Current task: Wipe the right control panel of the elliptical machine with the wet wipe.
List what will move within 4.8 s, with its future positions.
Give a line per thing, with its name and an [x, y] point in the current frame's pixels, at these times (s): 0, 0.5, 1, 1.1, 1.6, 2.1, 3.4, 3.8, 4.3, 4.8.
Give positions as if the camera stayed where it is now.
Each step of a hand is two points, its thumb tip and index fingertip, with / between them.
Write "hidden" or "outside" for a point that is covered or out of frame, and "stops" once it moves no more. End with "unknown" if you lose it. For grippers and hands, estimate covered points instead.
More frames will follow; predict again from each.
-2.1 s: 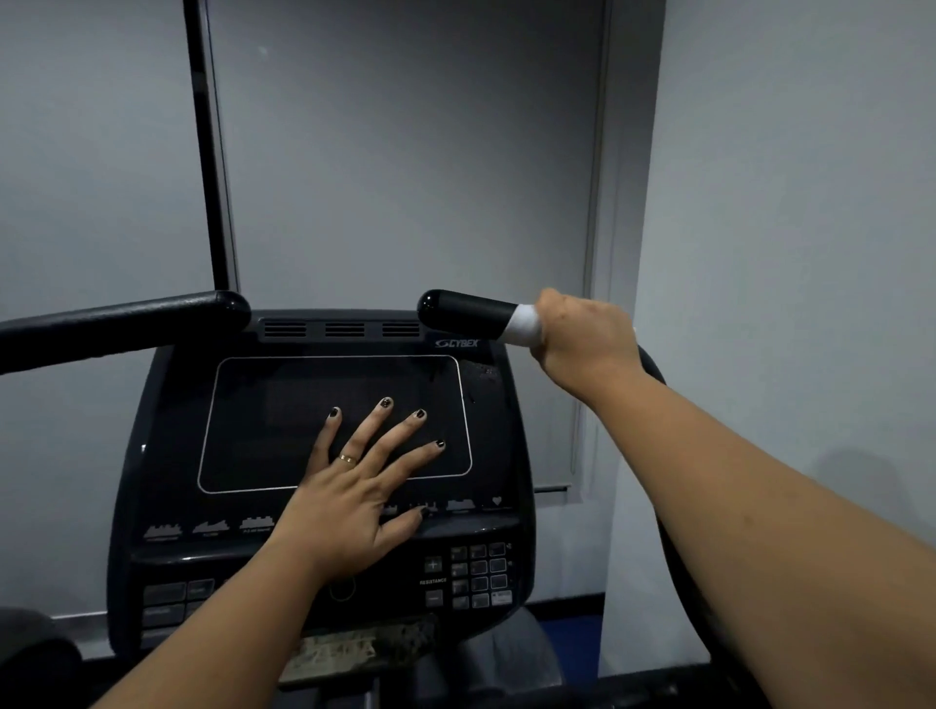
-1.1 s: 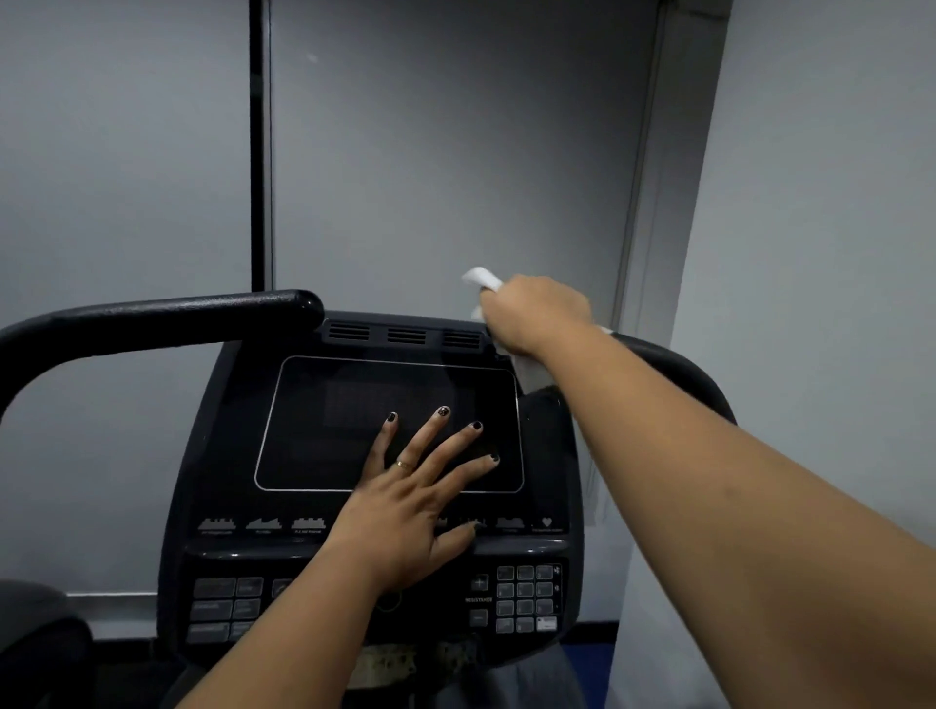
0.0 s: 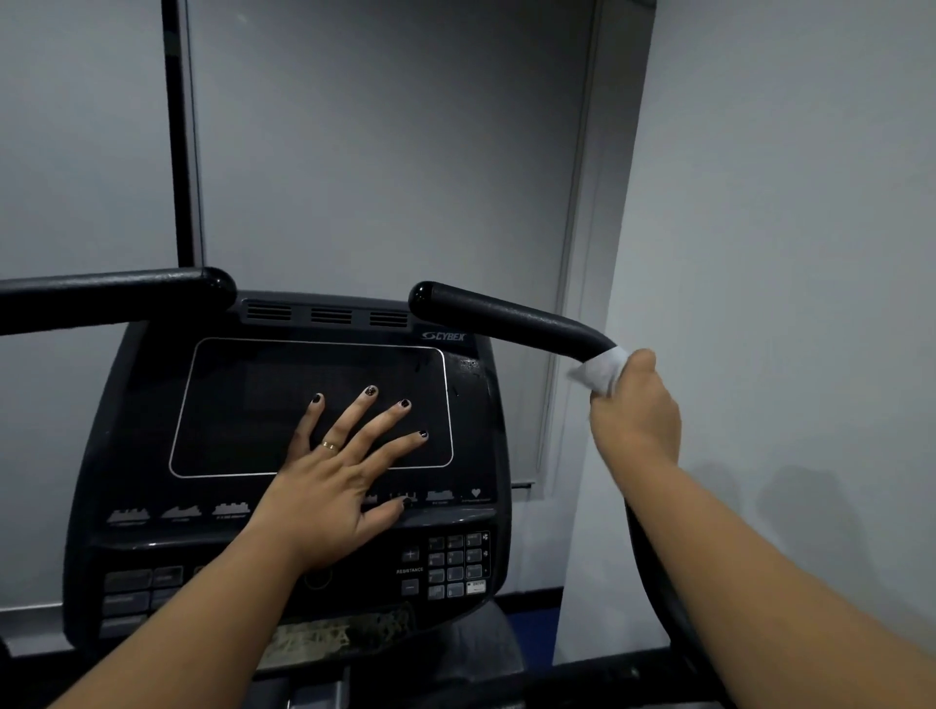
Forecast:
white wet wipe: [601, 371] [552, 299] [370, 324] [397, 337] [426, 346] [437, 322] [646, 542] [666, 632] [512, 647] [459, 700]
right hand: [611, 387]/[625, 380] [546, 278]/[553, 336] [334, 313]/[364, 286] [343, 349]/[366, 263] [432, 405]/[386, 290] [433, 318]/[446, 310] [646, 581]/[676, 561] [697, 667]/[718, 601] [514, 647]/[524, 704] [462, 707]/outside

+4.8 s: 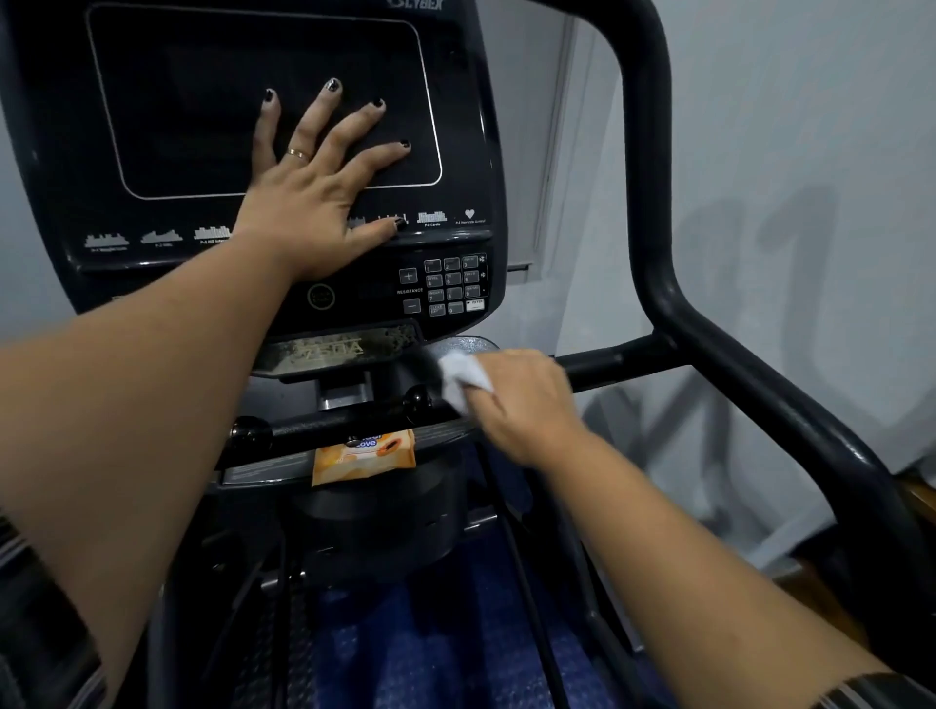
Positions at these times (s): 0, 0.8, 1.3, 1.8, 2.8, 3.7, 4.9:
white wet wipe: [464, 376] [402, 426] [541, 383] [421, 407] [391, 425] [438, 365] [564, 359]
right hand: [467, 377]/[470, 390] [404, 436]/[401, 396] [556, 403]/[544, 388] [443, 412]/[430, 395] [419, 431]/[397, 403] [448, 365]/[457, 372] [548, 369]/[571, 367]

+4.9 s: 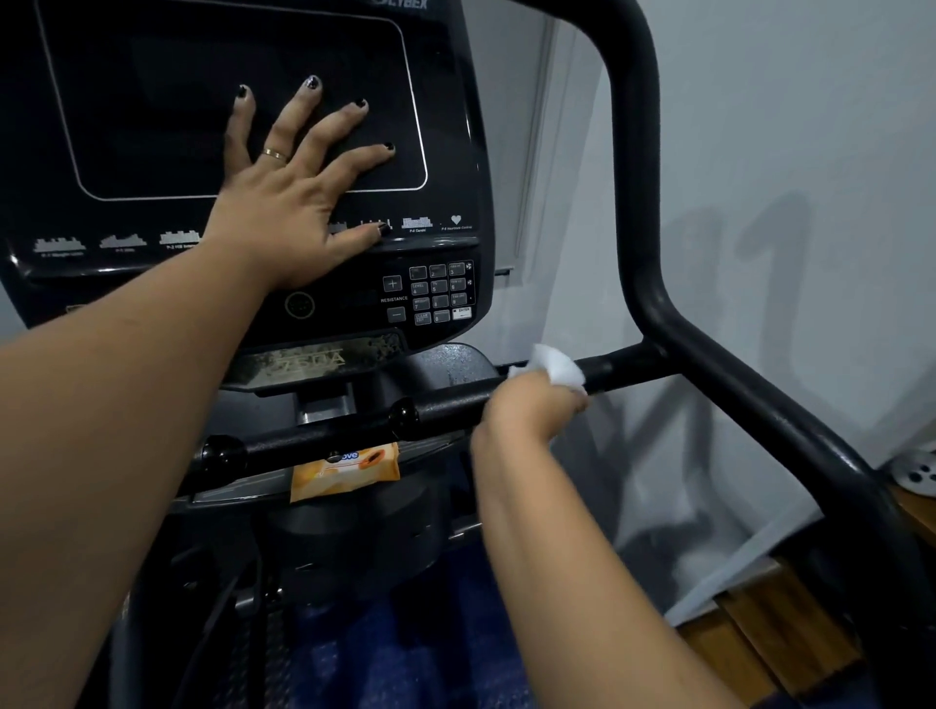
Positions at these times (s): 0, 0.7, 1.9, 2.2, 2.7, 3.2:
white wet wipe: [553, 368] [433, 409] [561, 486] [573, 504] [620, 559] [634, 382]
left hand: [382, 221]/[378, 139] [381, 222]/[377, 141] [522, 466]/[521, 462] [541, 457]/[538, 423] [527, 385]/[535, 374] [424, 224]/[432, 177]
right hand: [537, 379]/[559, 376] [401, 385]/[394, 390] [572, 422]/[537, 417] [592, 454]/[570, 449] [626, 499]/[599, 496] [620, 395]/[654, 364]

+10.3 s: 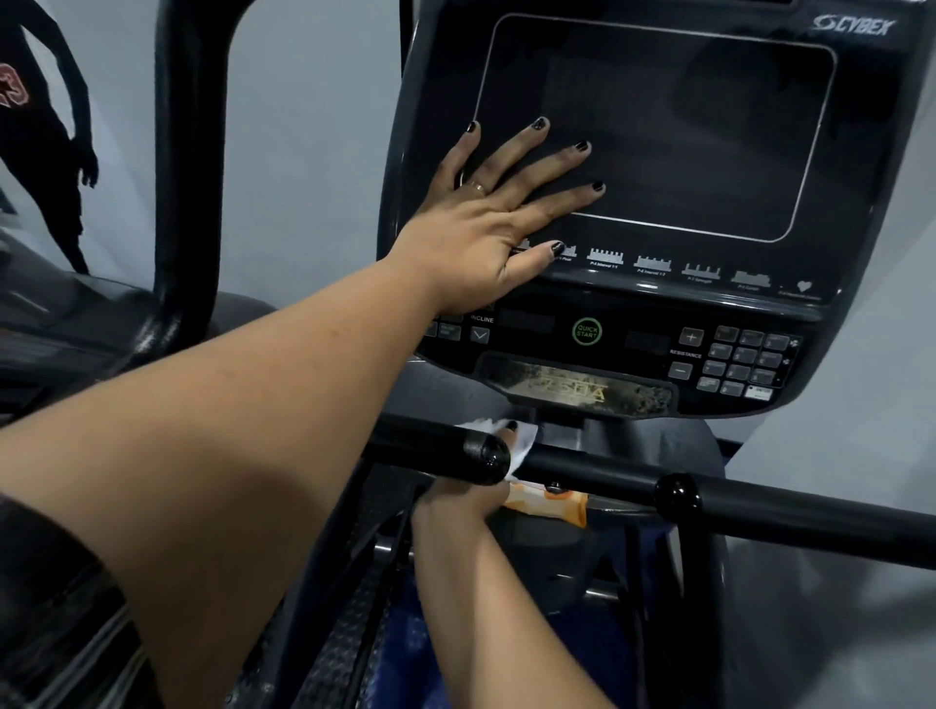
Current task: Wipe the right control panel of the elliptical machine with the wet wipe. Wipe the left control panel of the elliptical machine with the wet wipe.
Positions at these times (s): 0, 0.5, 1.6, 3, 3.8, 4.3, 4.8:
white wet wipe: hidden [504, 441] [522, 577] [112, 605] [241, 385] [238, 388] [235, 392]
left hand: [553, 239]/[593, 178] [553, 240]/[594, 179] [486, 603]/[503, 594] outside [240, 393]/[253, 389] unknown

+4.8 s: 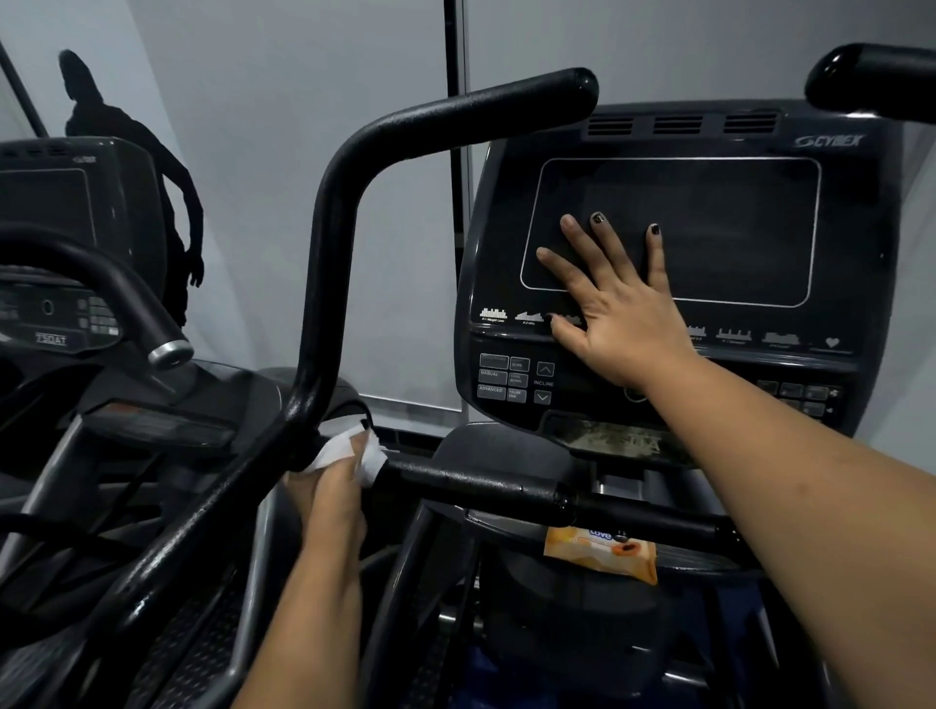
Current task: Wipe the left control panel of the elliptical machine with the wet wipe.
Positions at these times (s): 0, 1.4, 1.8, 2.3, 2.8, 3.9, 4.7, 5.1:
white wet wipe: [348, 450] [350, 528] [405, 483] [454, 490] [546, 507] [541, 503] [543, 511] [568, 524]
left hand: [387, 447]/[375, 453] [360, 511]/[353, 491] [432, 509]/[404, 432] [451, 488]/[441, 473] [549, 513]/[535, 481] [531, 517]/[524, 491] [538, 517]/[528, 496] [576, 514]/[569, 505]

